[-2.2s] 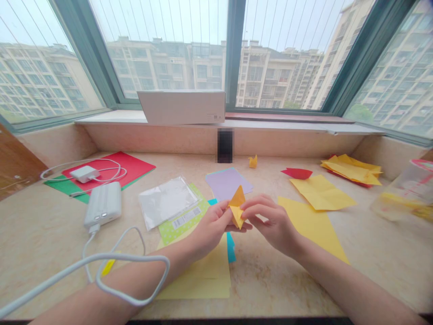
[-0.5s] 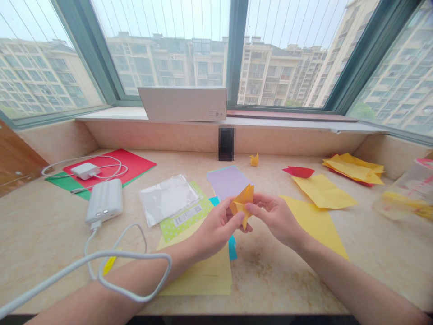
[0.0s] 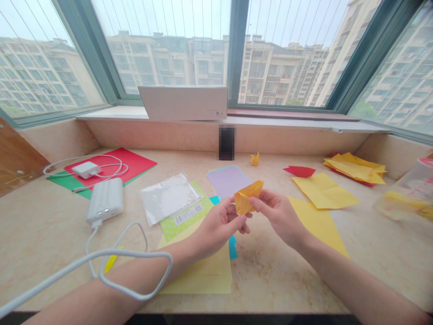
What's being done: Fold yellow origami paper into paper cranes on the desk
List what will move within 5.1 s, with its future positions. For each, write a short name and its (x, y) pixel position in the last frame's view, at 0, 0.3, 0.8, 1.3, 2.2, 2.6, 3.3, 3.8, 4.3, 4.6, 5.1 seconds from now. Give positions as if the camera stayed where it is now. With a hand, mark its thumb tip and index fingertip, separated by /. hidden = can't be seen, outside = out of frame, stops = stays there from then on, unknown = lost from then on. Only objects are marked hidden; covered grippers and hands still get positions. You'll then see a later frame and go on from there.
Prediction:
yellow origami paper being folded: (247, 198) (248, 196) (250, 201) (252, 208) (246, 201) (234, 201) (237, 199) (240, 199) (240, 205) (241, 205) (237, 199)
left hand: (251, 217)/(250, 204) (248, 212)/(252, 206) (251, 214)/(252, 220) (251, 219)/(251, 231) (239, 201)/(231, 194) (237, 204)/(245, 206) (247, 213)/(249, 217) (246, 210)/(250, 209) (241, 205)/(241, 194) (239, 204)/(240, 201) (239, 204)/(240, 202)
right hand: (251, 200)/(245, 197) (251, 199)/(245, 194) (250, 202)/(242, 201) (248, 209)/(242, 214) (249, 210)/(245, 189) (248, 205)/(246, 189) (248, 206)/(245, 196) (249, 204)/(244, 195) (247, 208)/(241, 203) (249, 204)/(251, 197) (241, 217)/(236, 199)

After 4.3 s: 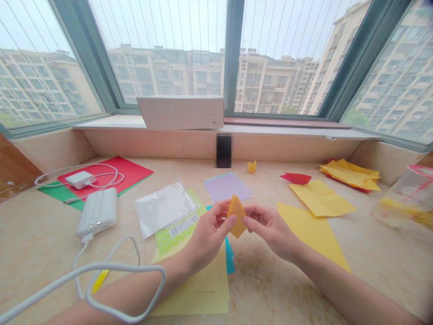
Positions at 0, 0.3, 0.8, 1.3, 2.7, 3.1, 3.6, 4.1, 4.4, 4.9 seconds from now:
left hand: (238, 216)/(238, 204) (236, 215)/(237, 212) (236, 215)/(237, 212) (234, 212)/(234, 199) (242, 221)/(239, 217) (239, 214)/(240, 213) (236, 217)/(236, 205) (237, 215)/(236, 204) (235, 213)/(235, 217) (243, 229)/(247, 215)
right hand: (243, 219)/(238, 213) (246, 214)/(248, 207) (238, 229)/(233, 209) (250, 213)/(240, 200) (242, 219)/(238, 216) (246, 215)/(244, 214) (250, 216)/(240, 214) (242, 229)/(234, 205) (240, 232)/(233, 208) (244, 228)/(236, 212)

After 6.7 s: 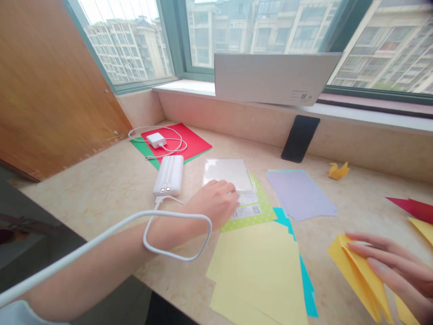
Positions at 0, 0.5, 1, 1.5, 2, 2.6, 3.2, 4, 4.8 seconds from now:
yellow origami paper being folded: hidden hidden hidden (362, 268) (350, 281) (359, 281) (357, 272) (359, 257) (344, 234)
green dotted packaging card with barcode: (249, 208) (247, 221) stops
left hand: (235, 203)/(233, 202) (244, 235)/(244, 239) (293, 290)/(317, 265) (348, 257)/(350, 236) (341, 271)/(348, 264) (338, 261)/(335, 253) (376, 308)/(350, 254) (369, 280)/(372, 249) (352, 250)/(346, 224)

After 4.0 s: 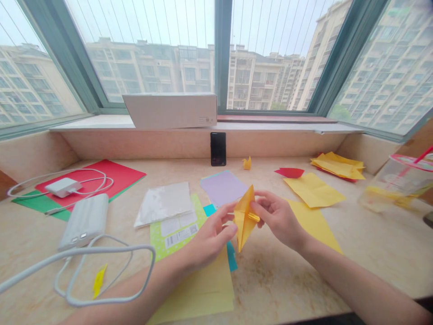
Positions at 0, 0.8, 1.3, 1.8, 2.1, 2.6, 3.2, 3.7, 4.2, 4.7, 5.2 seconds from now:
yellow origami paper being folded: (244, 217) (235, 206) (238, 201) (232, 207) (234, 205) (236, 204) (236, 213) (235, 213) (240, 217) (240, 214) (242, 210)
left hand: (241, 226)/(248, 207) (235, 214)/(236, 199) (235, 213)/(227, 196) (235, 215)/(229, 209) (239, 221)/(234, 201) (234, 211)/(243, 205) (234, 210)/(238, 199) (233, 212)/(224, 187) (240, 220)/(237, 205) (233, 215)/(234, 195) (239, 222)/(243, 214)
right hand: (252, 204)/(249, 197) (248, 209)/(238, 207) (247, 209)/(240, 208) (246, 221)/(232, 213) (249, 217)/(238, 210) (249, 217)/(258, 183) (248, 226)/(239, 220) (243, 228)/(240, 220) (242, 223)/(242, 205) (243, 223)/(242, 216) (242, 223)/(237, 211)

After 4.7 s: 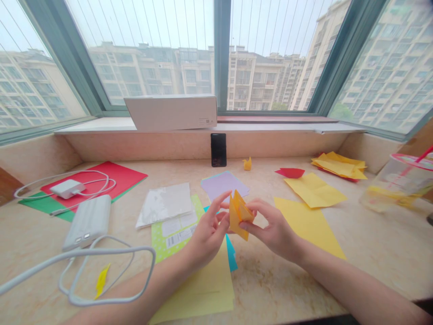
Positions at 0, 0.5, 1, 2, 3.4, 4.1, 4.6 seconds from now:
yellow origami paper being folded: (239, 214) (241, 210) (240, 213) (234, 207) (237, 208) (236, 225) (237, 214)
left hand: (233, 215)/(234, 195) (239, 222)/(243, 214) (242, 220)/(241, 222) (240, 216)/(238, 207) (236, 212)/(233, 210) (241, 219)/(240, 221) (242, 219)/(230, 197)
right hand: (242, 223)/(242, 216) (241, 223)/(237, 211) (243, 218)/(241, 207) (243, 220)/(244, 212) (248, 208)/(238, 210) (240, 220)/(233, 214) (247, 213)/(243, 204)

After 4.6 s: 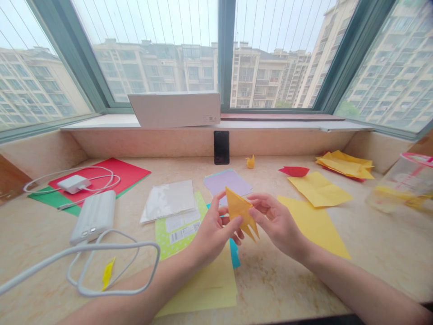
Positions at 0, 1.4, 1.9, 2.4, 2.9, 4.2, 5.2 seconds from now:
left hand: (245, 216)/(234, 195) (250, 224)/(243, 205) (248, 222)/(243, 208) (244, 216)/(243, 209) (246, 218)/(241, 209) (227, 201)/(245, 220) (243, 213)/(245, 216)
right hand: (251, 210)/(247, 202) (248, 210)/(247, 209) (248, 210)/(247, 206) (243, 218)/(235, 209) (246, 212)/(244, 213) (245, 215)/(242, 210) (247, 211)/(246, 209)

